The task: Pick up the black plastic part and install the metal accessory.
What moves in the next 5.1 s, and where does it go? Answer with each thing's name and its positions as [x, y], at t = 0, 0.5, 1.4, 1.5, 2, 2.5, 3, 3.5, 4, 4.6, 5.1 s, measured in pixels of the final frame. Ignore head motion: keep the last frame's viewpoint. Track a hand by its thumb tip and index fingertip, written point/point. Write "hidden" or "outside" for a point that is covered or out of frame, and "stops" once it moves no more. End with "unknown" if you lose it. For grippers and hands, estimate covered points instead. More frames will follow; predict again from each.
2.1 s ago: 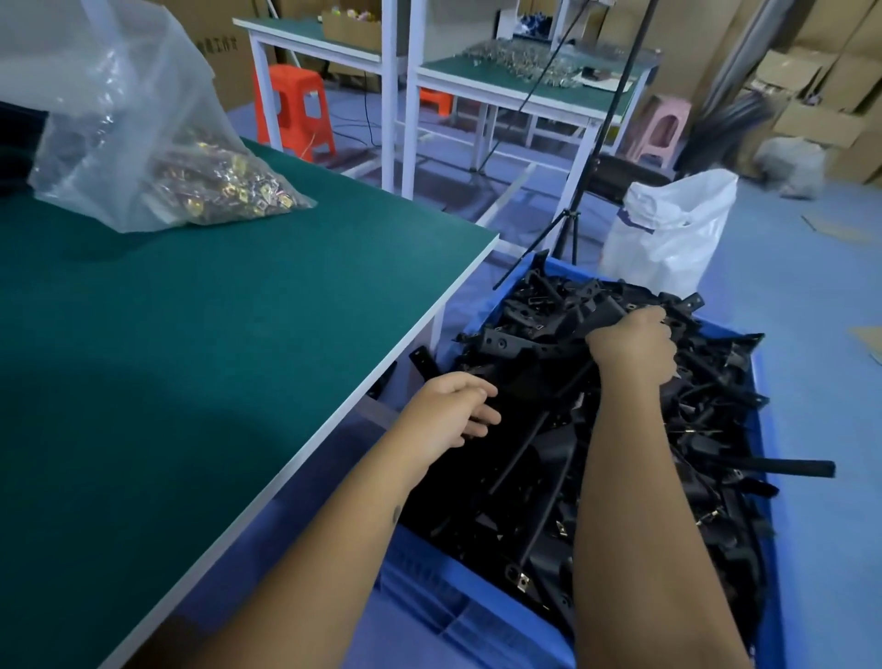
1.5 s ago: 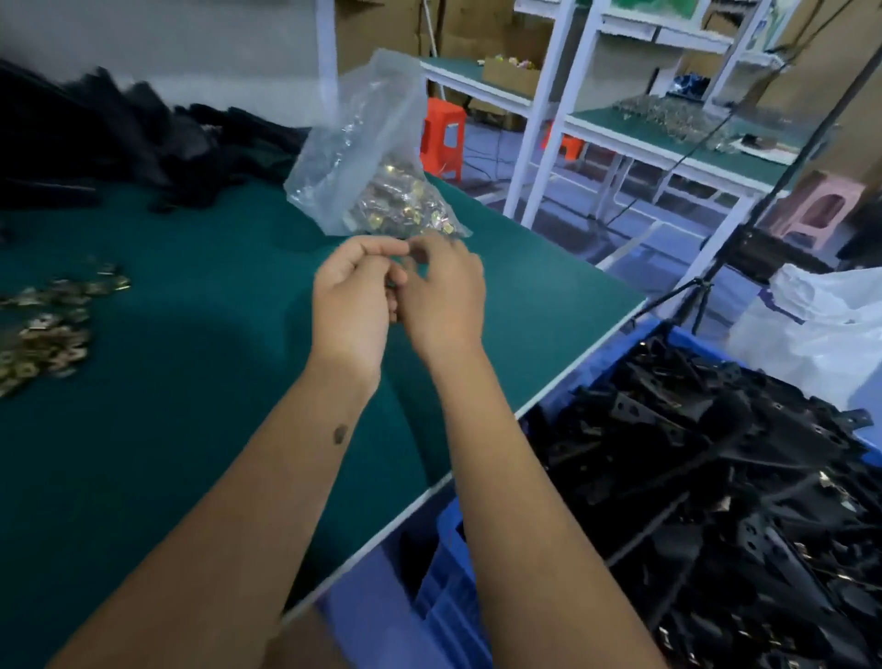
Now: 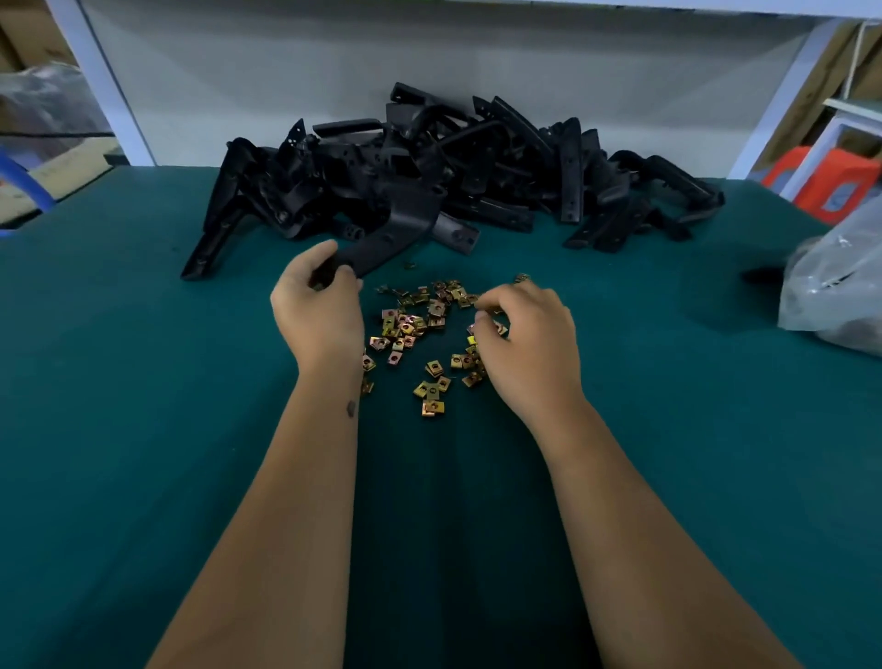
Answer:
black plastic angled part: [389, 234] [476, 273] [331, 250] [331, 253] [375, 269] [421, 255] [412, 261] [373, 260] [403, 270] [414, 270] [416, 268]
small brass metal clip: hidden hidden hidden [432, 371] [476, 293] [478, 280] [465, 280] [477, 291] [481, 278] [483, 270] [487, 271]
left hand: [340, 271]/[330, 242] [410, 273]/[406, 239] [371, 264]/[361, 244] [368, 267]/[355, 246] [397, 276]/[382, 223] [473, 280]/[483, 277] [455, 287]/[466, 287] [408, 259]/[429, 268] [442, 271]/[450, 265] [453, 273]/[460, 261] [458, 278]/[465, 261]
right hand: [482, 307]/[475, 302] [516, 265]/[587, 236] [427, 330]/[432, 337] [418, 368]/[431, 365] [473, 292]/[479, 277] [481, 283]/[487, 272] [467, 282]/[475, 273] [482, 290]/[468, 279] [482, 290]/[484, 266] [493, 270]/[481, 279] [497, 270]/[485, 280]

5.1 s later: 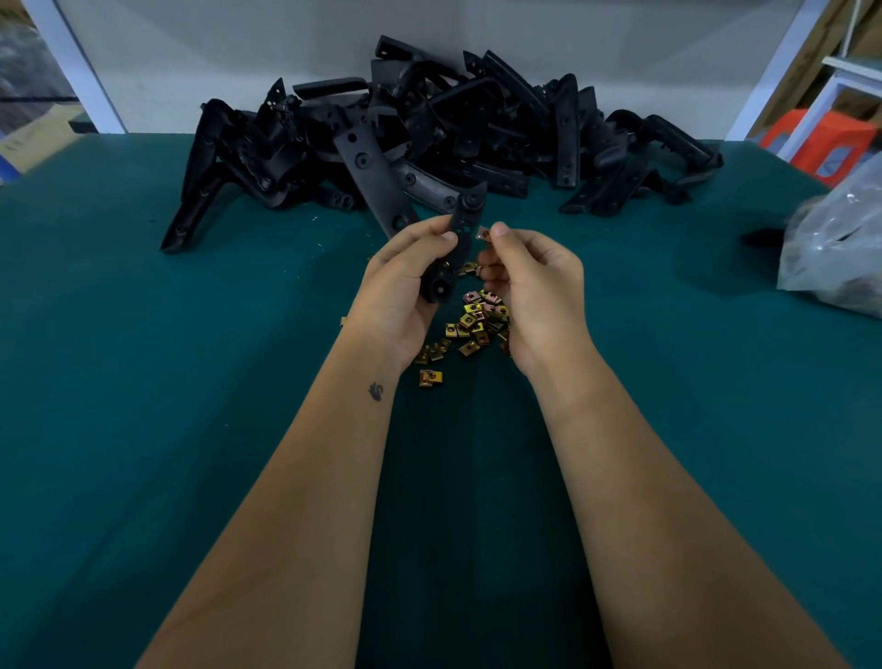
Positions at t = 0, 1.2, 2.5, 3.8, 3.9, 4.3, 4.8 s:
black plastic angled part: [409, 232] [411, 232] [419, 236] [431, 237] [429, 237] [436, 231] [420, 228]
small brass metal clip: [484, 233] [483, 234] [479, 260] hidden hidden [484, 223] [476, 227]
left hand: [454, 242]/[461, 223] [453, 244]/[459, 225] [468, 261]/[472, 242] [482, 265]/[487, 242] [480, 265]/[484, 242] [466, 235]/[478, 217] [463, 243]/[469, 223]
right hand: [494, 232]/[482, 242] [487, 236]/[482, 242] [474, 257]/[482, 264] [477, 245]/[504, 266] [476, 247]/[502, 270] [502, 220]/[474, 226] [481, 234]/[472, 242]

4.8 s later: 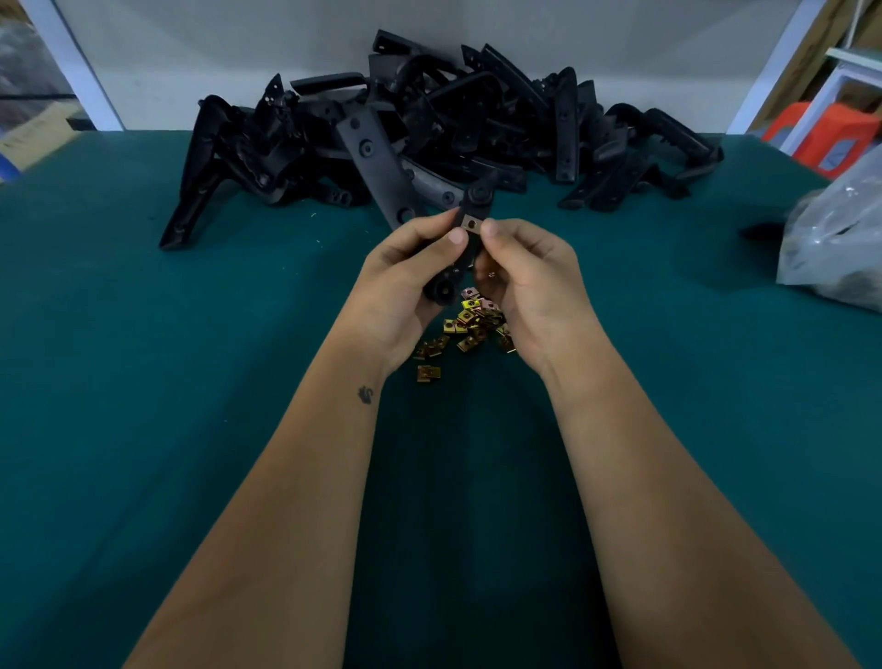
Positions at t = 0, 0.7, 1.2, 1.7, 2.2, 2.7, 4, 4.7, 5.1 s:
black plastic angled part: [416, 225] [326, 222] [373, 228] [386, 238] [388, 230] [390, 228] [396, 226] [400, 226] [382, 233]
small brass metal clip: [473, 223] [388, 203] [430, 202] [432, 200] [439, 195] [443, 198] [453, 187] [460, 195] [426, 184]
small brass metal clip: hidden [445, 309] [464, 242] [475, 233] [465, 240] [462, 246] [473, 235] [460, 231] [452, 228]
left hand: [460, 239]/[466, 219] [382, 214]/[378, 202] [419, 215]/[426, 209] [419, 213]/[430, 218] [430, 213]/[439, 207] [435, 214]/[447, 203] [452, 241]/[446, 194] [452, 243]/[449, 204] [438, 237]/[426, 194]
right hand: [477, 231]/[469, 238] [441, 313]/[437, 309] [455, 250]/[442, 241] [478, 247]/[470, 231] [463, 249]/[463, 235] [463, 251]/[457, 234] [469, 239]/[466, 242] [459, 248]/[454, 252] [440, 256]/[446, 240]

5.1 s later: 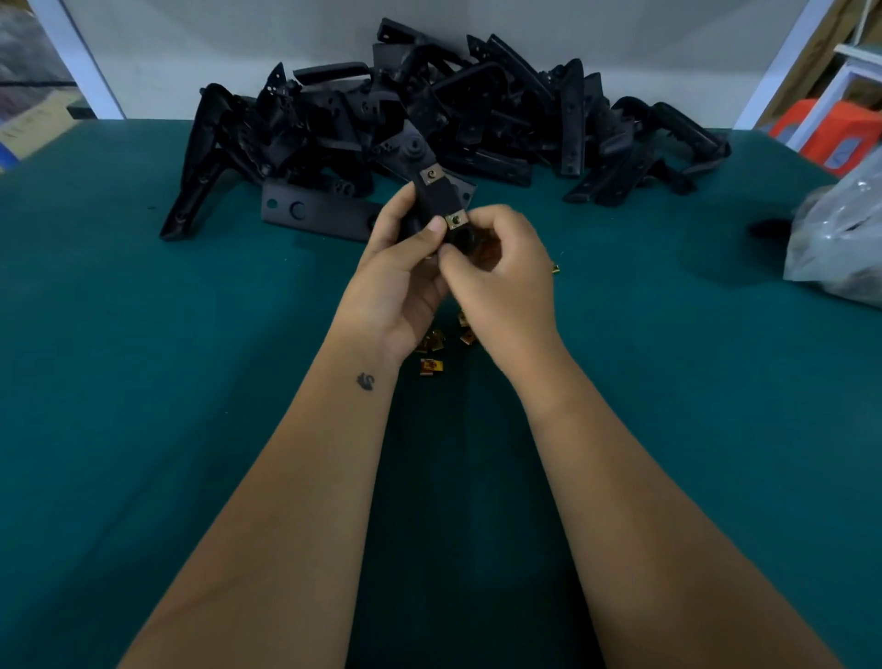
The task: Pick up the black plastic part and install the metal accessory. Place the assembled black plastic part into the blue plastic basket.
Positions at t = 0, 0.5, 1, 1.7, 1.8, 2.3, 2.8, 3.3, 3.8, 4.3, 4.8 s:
black plastic angled part: [386, 223] [389, 227] [403, 222] [473, 235] [465, 245] [572, 248] outside outside hidden hidden hidden
black plastic angled part: [462, 192] [462, 192] [462, 192] [462, 192] [462, 192] [462, 192] [462, 192] [462, 192] [462, 192] [462, 192] [424, 162]
small brass metal clip: [431, 174] [434, 177] [463, 201] [538, 207] [531, 205] [634, 184] hidden hidden hidden hidden hidden
small brass metal clip: [458, 219] [463, 221] [475, 252] [571, 239] [586, 237] [666, 226] hidden hidden hidden hidden hidden
left hand: [442, 229]/[431, 185] [451, 228]/[442, 183] [450, 213]/[463, 210] [417, 212]/[371, 193] [409, 218]/[369, 194] [508, 236]/[489, 221] outside outside outside [700, 284]/[746, 280] [476, 258]/[498, 257]
right hand: [445, 247]/[451, 231] [453, 232]/[465, 238] [448, 231]/[465, 217] [515, 235]/[521, 208] [514, 223]/[520, 205] [608, 254]/[614, 243] outside outside outside [739, 251]/[719, 242] [490, 205]/[470, 195]

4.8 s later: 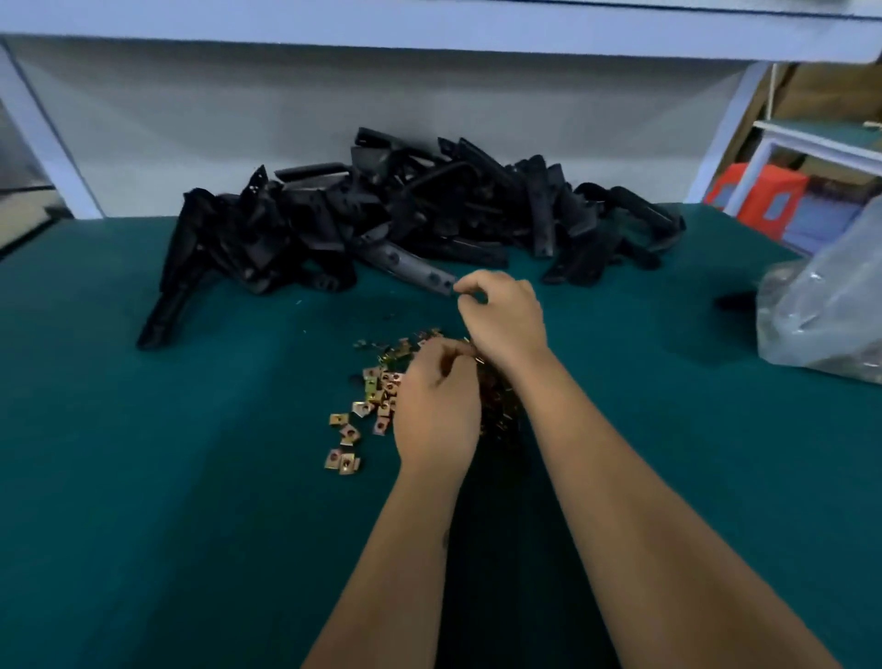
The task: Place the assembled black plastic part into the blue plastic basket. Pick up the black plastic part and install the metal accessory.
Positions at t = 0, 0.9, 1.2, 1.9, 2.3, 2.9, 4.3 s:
black plastic angled part: [402, 263] [409, 302] [388, 284] [469, 356] [417, 311] [397, 321] [378, 327]
small brass metal clip: hidden hidden hidden hidden hidden [505, 371] [493, 344]
left hand: [459, 354]/[481, 353] [420, 319]/[428, 312] [394, 339]/[406, 314] [340, 312]/[400, 331] [418, 328]/[441, 321] [424, 349]/[417, 327] [411, 345]/[396, 326]
right hand: [468, 295]/[447, 285] [504, 339]/[491, 328] [446, 383]/[445, 337] [532, 318]/[529, 332] [493, 325]/[479, 342] [499, 374]/[500, 367] [498, 344]/[495, 329]

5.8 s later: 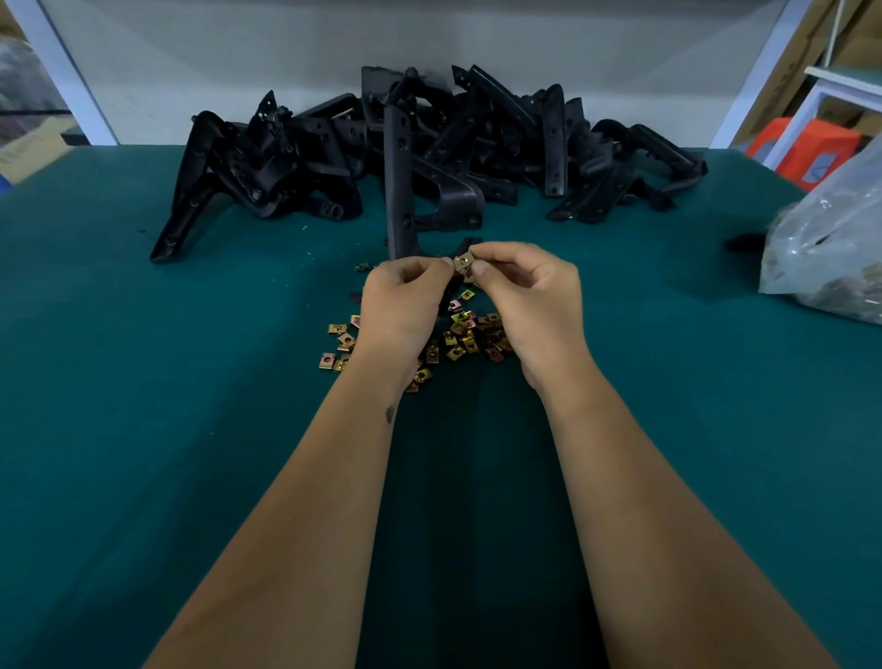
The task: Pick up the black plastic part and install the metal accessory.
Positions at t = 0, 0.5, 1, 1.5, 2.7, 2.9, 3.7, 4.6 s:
black plastic angled part: [402, 241] [389, 242] [396, 234] [411, 234] [427, 243] [430, 246] [429, 246] [357, 239]
small brass metal clip: [464, 261] [476, 262] [489, 250] [482, 250] [496, 250] [503, 252] hidden [412, 205]
left hand: [447, 257]/[471, 270] [438, 256]/[462, 274] [428, 231]/[423, 259] [443, 246]/[426, 270] [467, 259]/[463, 217] [482, 260]/[485, 217] [472, 270]/[481, 229] [404, 232]/[414, 222]
right hand: [473, 266]/[471, 245] [479, 269]/[478, 258] [490, 263]/[490, 252] [484, 258]/[483, 253] [492, 254]/[500, 238] [499, 256]/[512, 233] [488, 254]/[501, 235] [485, 298]/[461, 285]

